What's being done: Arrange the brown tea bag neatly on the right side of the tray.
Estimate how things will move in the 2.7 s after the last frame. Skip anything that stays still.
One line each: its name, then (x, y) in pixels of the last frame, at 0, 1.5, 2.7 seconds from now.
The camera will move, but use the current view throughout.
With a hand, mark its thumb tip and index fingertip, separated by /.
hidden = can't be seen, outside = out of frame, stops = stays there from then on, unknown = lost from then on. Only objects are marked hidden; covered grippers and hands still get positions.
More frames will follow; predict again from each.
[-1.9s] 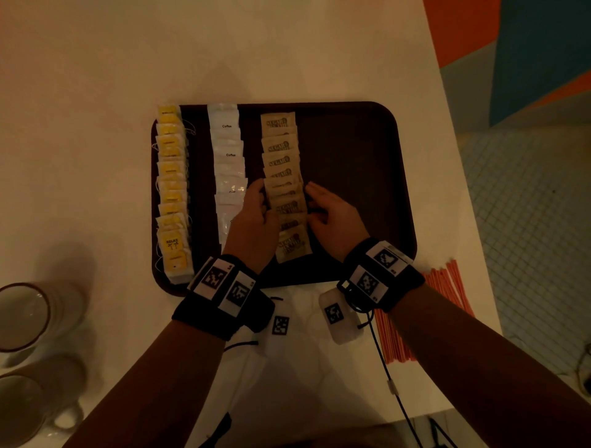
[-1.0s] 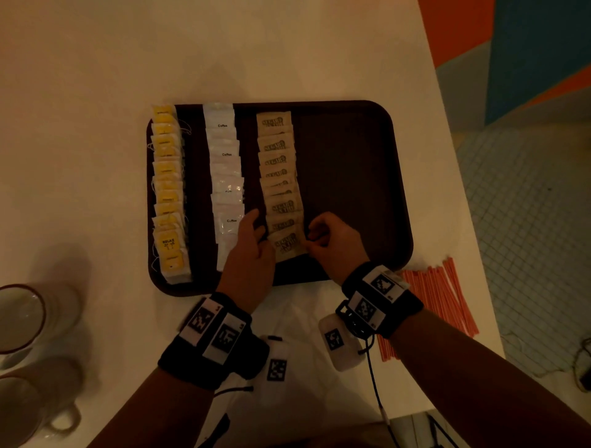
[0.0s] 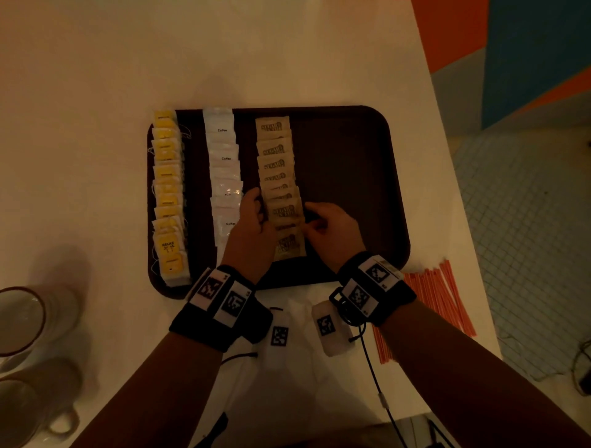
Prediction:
left hand: (270, 218)/(262, 184) (269, 213)/(265, 185) (264, 241)/(256, 207)
right hand: (304, 223)/(304, 200) (304, 217)/(297, 189) (302, 231)/(307, 220)

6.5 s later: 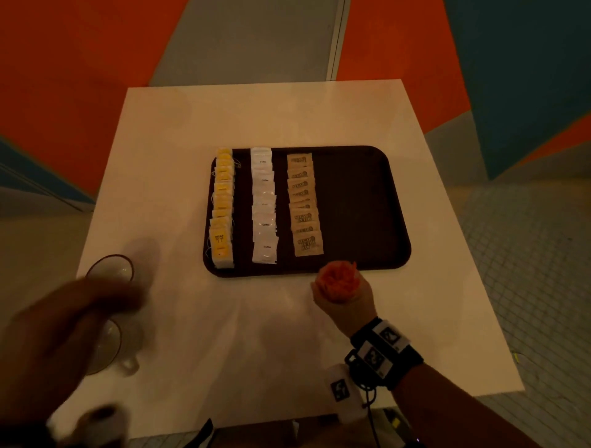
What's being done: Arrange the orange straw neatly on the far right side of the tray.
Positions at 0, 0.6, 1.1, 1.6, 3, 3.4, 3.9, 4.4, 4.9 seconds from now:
bundle of orange straws: hidden hidden hidden (347, 221) (356, 190) (358, 188) stops

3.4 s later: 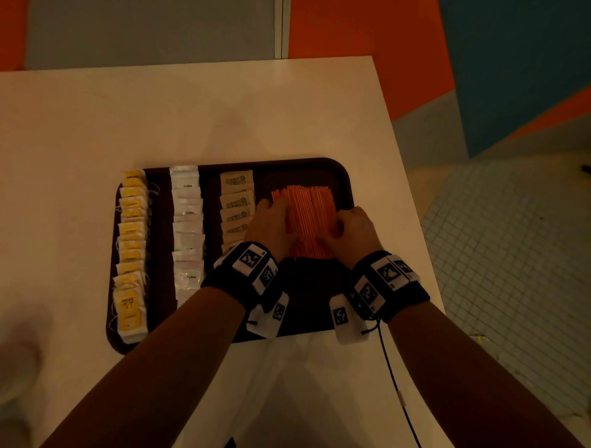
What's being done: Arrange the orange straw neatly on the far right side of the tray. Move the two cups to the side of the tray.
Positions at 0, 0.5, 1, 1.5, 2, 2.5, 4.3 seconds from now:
bundle of orange straws: (308, 222) (310, 220) (291, 120) stops
dark brown tray: (235, 249) (235, 249) (235, 249) (245, 251) (247, 241) (241, 168) (241, 136)
left hand: (301, 235)/(289, 207) (292, 232)/(290, 202) (271, 238)/(273, 212) (132, 371)/(139, 359) (132, 351)/(142, 340) (147, 251)/(155, 243) outside
right hand: (321, 232)/(334, 232) (313, 256)/(323, 242) (316, 256)/(332, 254) (326, 340)/(323, 325) (316, 319)/(309, 311) (310, 231)/(304, 226) (185, 384)/(184, 378)

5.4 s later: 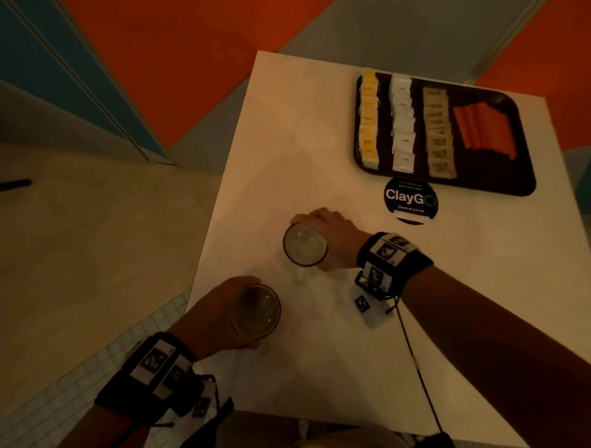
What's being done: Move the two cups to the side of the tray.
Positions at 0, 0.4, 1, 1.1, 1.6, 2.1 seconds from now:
white cup with dark rim: (306, 245) (322, 246) (320, 239) (321, 228) (337, 126) (335, 94)
grey cup with brown rim: (256, 311) (268, 270) (271, 259) (278, 244) (289, 125) (296, 86)
left hand: (261, 346)/(259, 277) (257, 295)/(244, 259) (266, 293)/(276, 302) (266, 275)/(274, 285) (284, 151)/(293, 157) (292, 108)/(300, 113)
right hand: (317, 268)/(294, 221) (348, 271)/(347, 259) (324, 270)/(336, 282) (328, 256)/(333, 269) (338, 149)/(336, 154) (335, 113)/(335, 122)

